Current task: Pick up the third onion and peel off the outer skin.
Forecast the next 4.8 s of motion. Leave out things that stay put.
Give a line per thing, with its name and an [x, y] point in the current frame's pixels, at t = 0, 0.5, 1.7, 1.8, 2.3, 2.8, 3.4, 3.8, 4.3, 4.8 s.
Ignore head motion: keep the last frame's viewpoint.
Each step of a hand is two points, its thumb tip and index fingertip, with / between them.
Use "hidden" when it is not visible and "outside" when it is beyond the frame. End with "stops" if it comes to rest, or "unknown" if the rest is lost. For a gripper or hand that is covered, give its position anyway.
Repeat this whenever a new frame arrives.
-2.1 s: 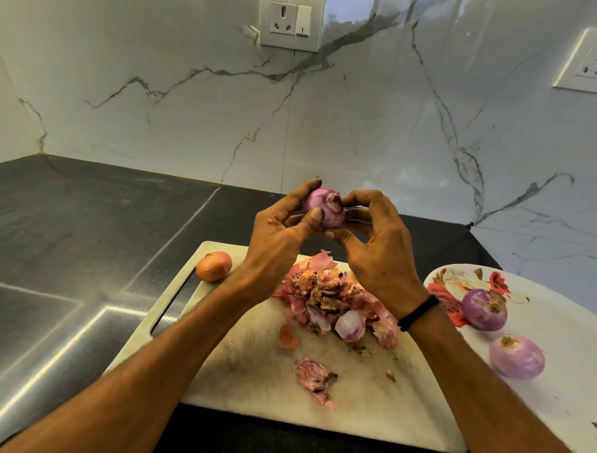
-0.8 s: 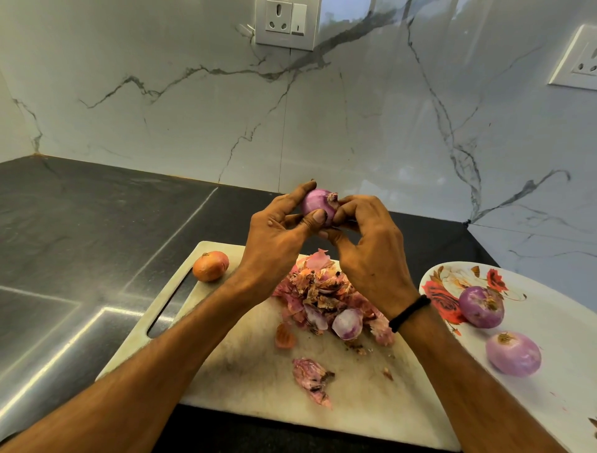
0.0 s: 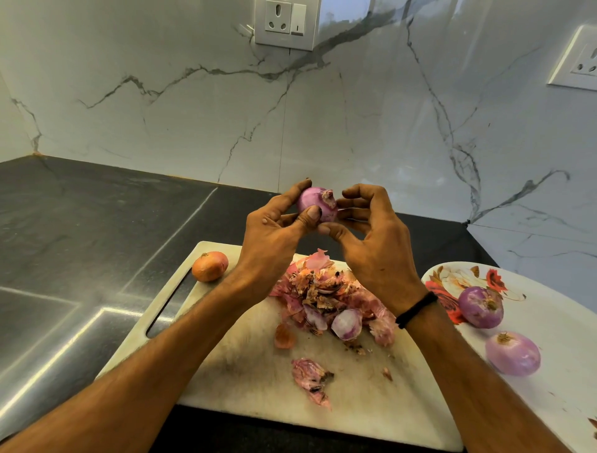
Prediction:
large purple onion: [317, 204] [318, 207] [319, 213] [319, 210] [314, 208] [319, 216] [316, 227] [319, 232] [313, 233] [335, 245]
left hand: [316, 214]/[306, 183] [317, 214]/[306, 185] [309, 216]/[306, 188] [307, 214]/[307, 187] [296, 211]/[302, 185] [300, 205]/[313, 192] [295, 200]/[324, 215] [304, 204]/[325, 212] [308, 204]/[305, 229] [269, 191]/[284, 201]
right hand: [321, 224]/[345, 195] [348, 209]/[351, 199] [349, 211]/[340, 212] [355, 208]/[344, 211] [376, 196]/[378, 207] [353, 202]/[349, 206] [334, 220]/[333, 210] [333, 217]/[331, 217] [328, 211]/[308, 225] [348, 208]/[318, 231]

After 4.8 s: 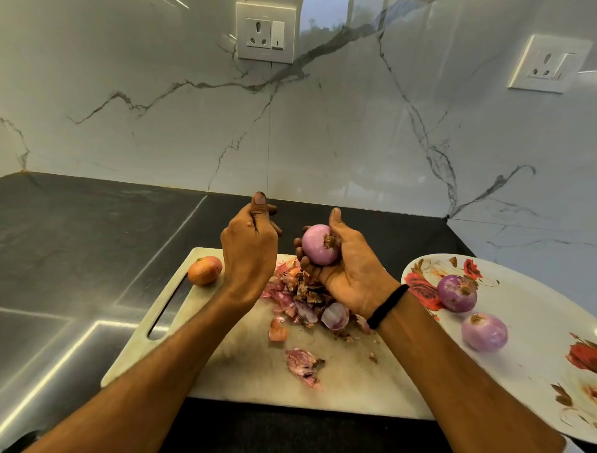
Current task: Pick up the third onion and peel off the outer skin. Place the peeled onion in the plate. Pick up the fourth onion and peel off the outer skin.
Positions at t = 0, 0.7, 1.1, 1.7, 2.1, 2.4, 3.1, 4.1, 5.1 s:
large purple onion: [321, 244] [357, 248] [421, 245] [499, 290] [502, 304] [513, 309] [518, 309] stops
small orange-skinned onion: [205, 270] [205, 270] [205, 270] [205, 270] [205, 270] [205, 270] [211, 267] [291, 209] [298, 218]
left hand: [257, 197]/[272, 206] [282, 206]/[294, 215] [298, 222]/[297, 213] [296, 232]/[295, 225] [296, 233]/[295, 226] [288, 222]/[287, 216] [227, 271]/[206, 253] [300, 219]/[290, 193] [282, 209]/[302, 211]
right hand: [332, 210]/[306, 232] [397, 223]/[343, 238] [423, 237]/[417, 227] [503, 275]/[491, 278] [507, 278]/[501, 283] [527, 278]/[521, 282] [401, 237]/[408, 246] [332, 213]/[322, 219] [299, 230]/[309, 204]

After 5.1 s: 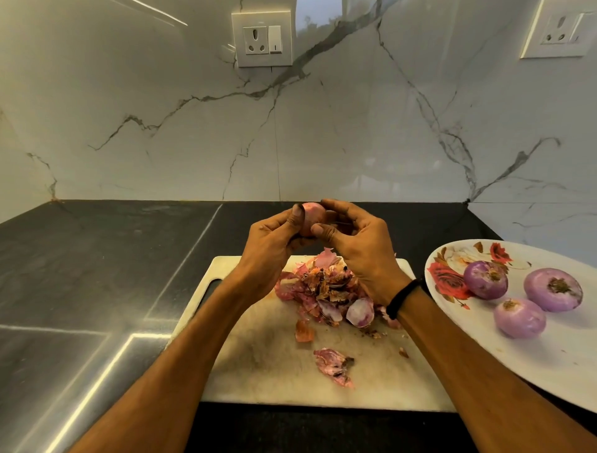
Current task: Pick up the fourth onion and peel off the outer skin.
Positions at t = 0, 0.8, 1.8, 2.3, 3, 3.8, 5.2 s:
left hand: [296, 210]/[316, 210] [299, 222]/[305, 201] [292, 208]/[312, 211] [295, 210]/[311, 208] [294, 210]/[309, 206] stops
right hand: [315, 229]/[322, 202] [319, 226]/[326, 205] [301, 243]/[318, 213] [303, 242]/[323, 225] [306, 242]/[321, 223] [316, 232]/[319, 210] [305, 246]/[324, 214]

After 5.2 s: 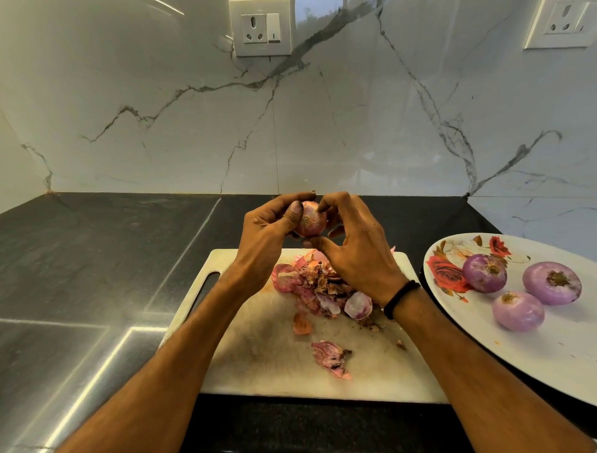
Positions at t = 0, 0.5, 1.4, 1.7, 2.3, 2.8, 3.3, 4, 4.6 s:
small orange-skinned onion: [312, 219] [312, 220] [311, 216] [315, 217] [313, 222] [323, 213] [321, 219] [313, 219] [319, 217]
left hand: [295, 205]/[307, 196] [296, 206]/[308, 195] [295, 204]/[307, 194] [300, 205]/[310, 195] [294, 203]/[305, 199] [315, 211]/[320, 194] [303, 208]/[312, 200] [290, 212]/[293, 201] [313, 209]/[320, 197]
right hand: [303, 238]/[322, 206] [305, 237]/[320, 212] [305, 237]/[320, 200] [307, 236]/[324, 200] [302, 242]/[322, 214] [312, 229]/[332, 205] [306, 235]/[327, 208] [302, 237]/[323, 204] [307, 234]/[325, 206]

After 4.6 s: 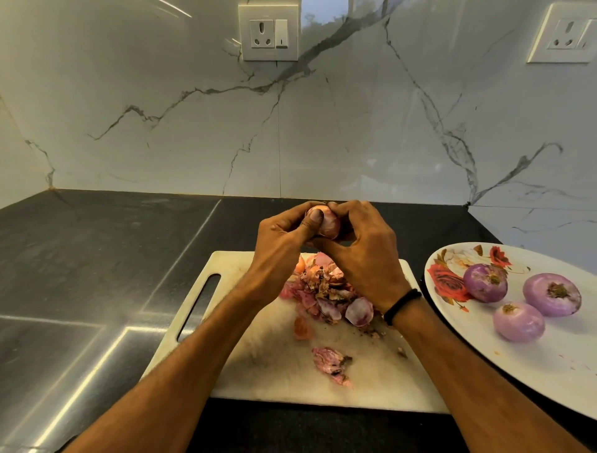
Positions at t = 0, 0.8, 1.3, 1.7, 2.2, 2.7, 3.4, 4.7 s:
small orange-skinned onion: [323, 222] [306, 206] [320, 215] [318, 218] [309, 210] [313, 210] [305, 211] [316, 217]
left hand: [317, 214]/[324, 202] [286, 203]/[301, 197] [300, 206]/[316, 207] [302, 208]/[318, 208] [288, 206]/[307, 210] [296, 205]/[305, 206] [292, 209]/[306, 197] [303, 208]/[316, 202]
right hand: [310, 239]/[329, 212] [313, 232]/[335, 197] [319, 234]/[335, 190] [328, 225]/[334, 198] [347, 210]/[344, 202] [303, 241]/[329, 201] [342, 211]/[344, 211] [329, 221]/[335, 193]

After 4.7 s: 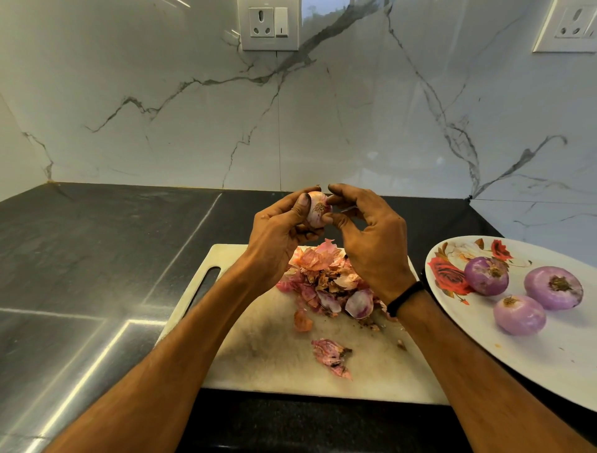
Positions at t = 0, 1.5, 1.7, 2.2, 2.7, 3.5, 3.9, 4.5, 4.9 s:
small orange-skinned onion: [316, 209] [297, 201] [299, 203] [318, 207] [318, 204] [316, 202] [318, 202] [315, 207] [314, 205]
left hand: [303, 200]/[316, 195] [289, 192]/[292, 191] [294, 192]/[292, 194] [303, 193]/[307, 202] [302, 200]/[312, 196] [303, 200]/[311, 191] [305, 200]/[312, 191] [296, 197]/[314, 198] [295, 193]/[314, 200]
right hand: [329, 214]/[336, 185] [323, 217]/[332, 209] [319, 220]/[330, 194] [328, 214]/[334, 195] [329, 213]/[335, 197] [332, 212]/[338, 195] [329, 216]/[339, 189] [337, 206]/[338, 199] [324, 216]/[335, 188]

